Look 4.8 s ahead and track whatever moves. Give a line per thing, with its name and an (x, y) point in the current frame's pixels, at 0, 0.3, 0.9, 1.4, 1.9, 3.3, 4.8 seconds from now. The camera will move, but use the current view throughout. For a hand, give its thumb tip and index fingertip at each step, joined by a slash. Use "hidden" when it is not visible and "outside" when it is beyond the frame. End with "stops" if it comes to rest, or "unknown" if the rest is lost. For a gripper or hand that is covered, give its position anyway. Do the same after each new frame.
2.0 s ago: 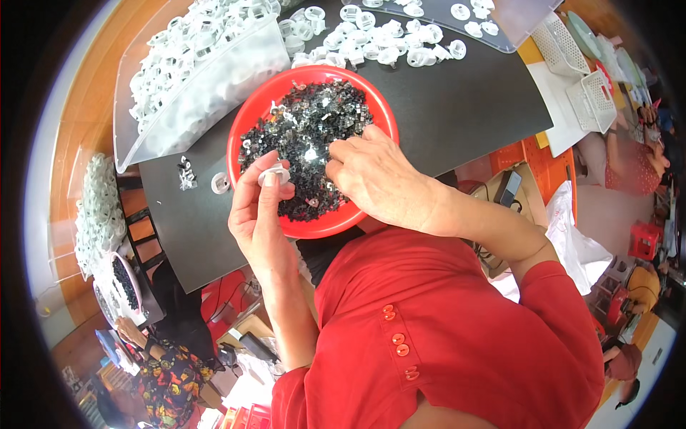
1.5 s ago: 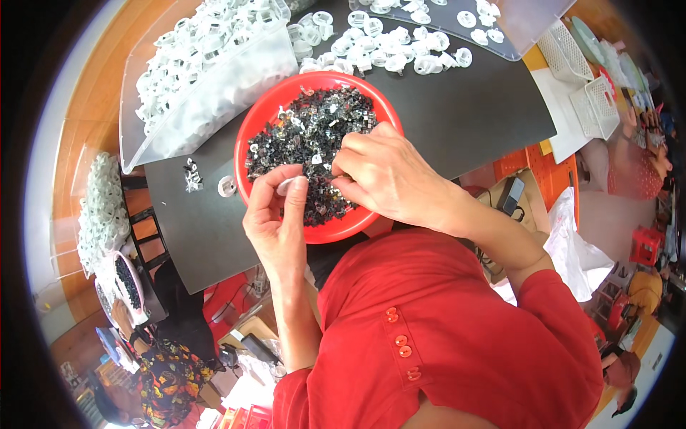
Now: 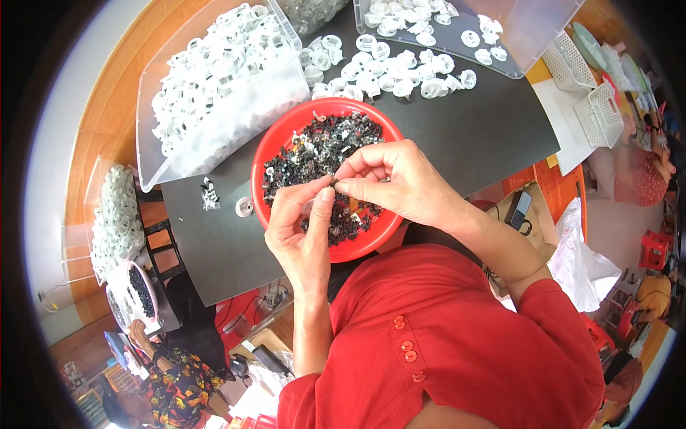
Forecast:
white round plastic housing: hidden (302, 200) (325, 201) (327, 189) (322, 194) hidden hidden
left hand: (327, 191)/(324, 185) (316, 189)/(320, 182) (312, 190)/(322, 175) (313, 198)/(320, 168) (322, 206)/(321, 180) (201, 179)/(190, 168) (394, 379)/(387, 373)
right hand: (344, 188)/(340, 182) (342, 186)/(338, 182) (346, 186)/(350, 183) (350, 198)/(347, 193) (337, 209)/(334, 200) (429, 147)/(430, 143) (428, 144)/(430, 140)

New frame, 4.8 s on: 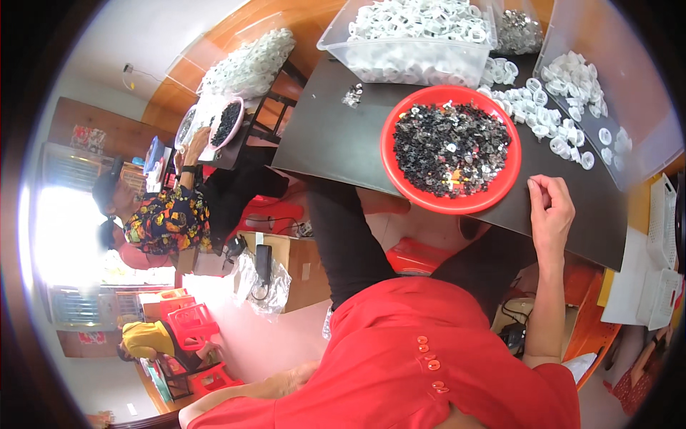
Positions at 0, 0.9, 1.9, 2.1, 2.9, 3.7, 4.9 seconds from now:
white round plastic housing: hidden hidden (520, 134) (520, 134) (453, 156) (422, 153) (424, 166)
left hand: (341, 363)/(341, 355) (336, 342)/(336, 335) (419, 229)/(428, 208) (435, 224)/(443, 208) (441, 151)/(451, 137) (412, 147)/(411, 132) (441, 156)/(442, 148)
right hand: (533, 182)/(536, 180) (533, 183)/(535, 180) (537, 151)/(542, 145) (525, 146)/(528, 131) (467, 160)/(465, 147) (478, 164)/(487, 161) (459, 157)/(457, 160)

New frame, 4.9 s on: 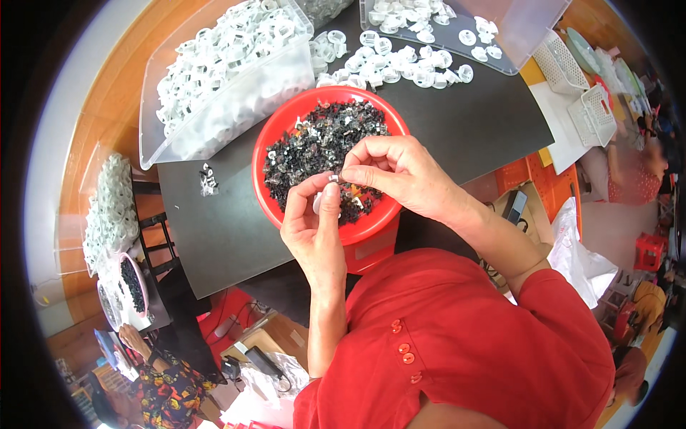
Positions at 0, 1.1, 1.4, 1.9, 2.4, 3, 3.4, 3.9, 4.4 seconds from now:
white round plastic housing: (320, 202) (331, 180) (331, 187) (324, 188) (318, 188) (324, 178) (326, 179) (321, 181) (317, 187)
small silvery metal insert: (334, 178) (331, 178) (331, 167) (335, 177) (335, 169) (328, 179) (326, 181) (323, 180) (321, 185)
left hand: (331, 186)/(326, 175) (320, 191)/(316, 164) (319, 187)/(313, 161) (324, 187)/(321, 180) (310, 187)/(297, 155) (318, 189)/(312, 155) (321, 189)/(315, 158) (318, 184)/(309, 154) (312, 192)/(307, 161)
right hand: (349, 176)/(349, 178) (345, 179)/(353, 173) (350, 168)/(353, 165) (353, 174)/(352, 187) (348, 173)/(346, 177) (345, 183)/(348, 177) (347, 191)/(344, 182) (334, 176)/(330, 172) (335, 180)/(330, 175)

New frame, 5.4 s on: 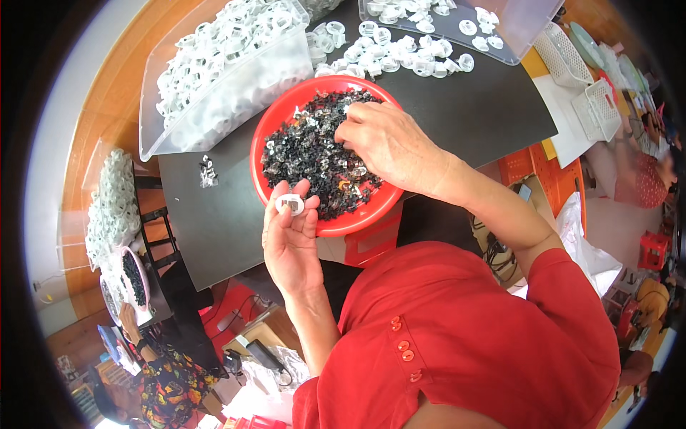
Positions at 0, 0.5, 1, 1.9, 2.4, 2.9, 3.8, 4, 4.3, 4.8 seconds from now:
white round plastic housing: (289, 205) (291, 204) (304, 189) (315, 192) (297, 197) (302, 201) (294, 196) (293, 198) (310, 187) (310, 183)
left hand: (281, 209)/(279, 182) (282, 206)/(283, 183) (312, 178)/(314, 171) (301, 185)/(309, 175) (305, 192)/(307, 180) (313, 193)/(313, 185) (304, 186)/(310, 184) (304, 190)/(311, 186) (287, 182)/(302, 158) (287, 188)/(300, 160)
right hand: (354, 146)/(351, 143) (337, 163)/(340, 159) (316, 162)/(316, 165) (323, 177)/(320, 170) (328, 186)/(305, 183) (331, 188)/(311, 185) (324, 182)/(324, 175) (324, 183)/(325, 177) (320, 179)/(326, 169) (324, 184)/(325, 172)

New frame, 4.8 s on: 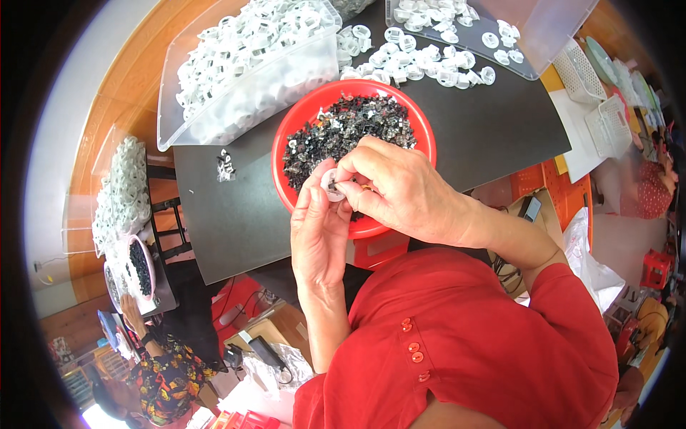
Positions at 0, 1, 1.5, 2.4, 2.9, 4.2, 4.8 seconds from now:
left hand: (312, 188)/(324, 161) (324, 195)/(321, 165) (342, 182)/(337, 156) (225, 206)/(227, 199) (292, 289)/(291, 291) (325, 228)/(319, 227) (302, 294)/(299, 293)
right hand: (349, 187)/(351, 175) (343, 191)/(343, 180) (357, 181)/(358, 171) (470, 115)/(468, 112) (467, 120)/(466, 119) (450, 115)/(451, 114) (463, 110)/(462, 110)

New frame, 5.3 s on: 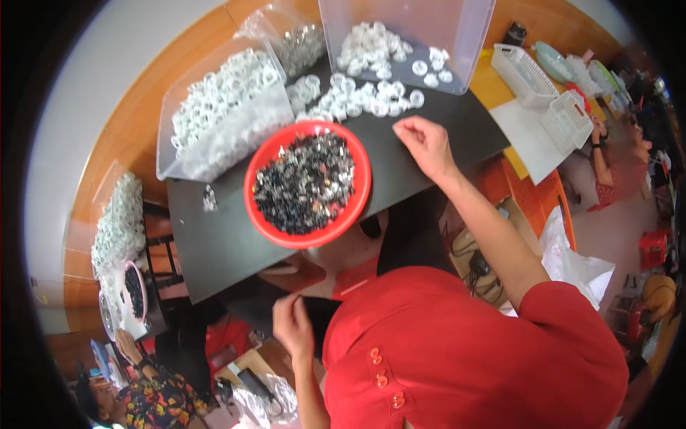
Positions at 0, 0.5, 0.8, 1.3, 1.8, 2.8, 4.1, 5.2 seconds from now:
white round plastic housing: hidden hidden hidden hidden hidden hidden (311, 184) (284, 211)
left hand: (300, 302)/(299, 297) (370, 294)/(367, 285) (369, 296)/(365, 288) (351, 334)/(348, 326) (342, 334)/(339, 326) (355, 288)/(355, 277) (307, 194)/(304, 175) (275, 214)/(274, 197)
right hand: (399, 130)/(400, 129) (407, 140)/(406, 139) (407, 153)/(405, 149) (414, 162)/(410, 155) (410, 165)/(407, 158) (393, 129)/(395, 124) (311, 174)/(306, 161) (333, 192)/(333, 188)

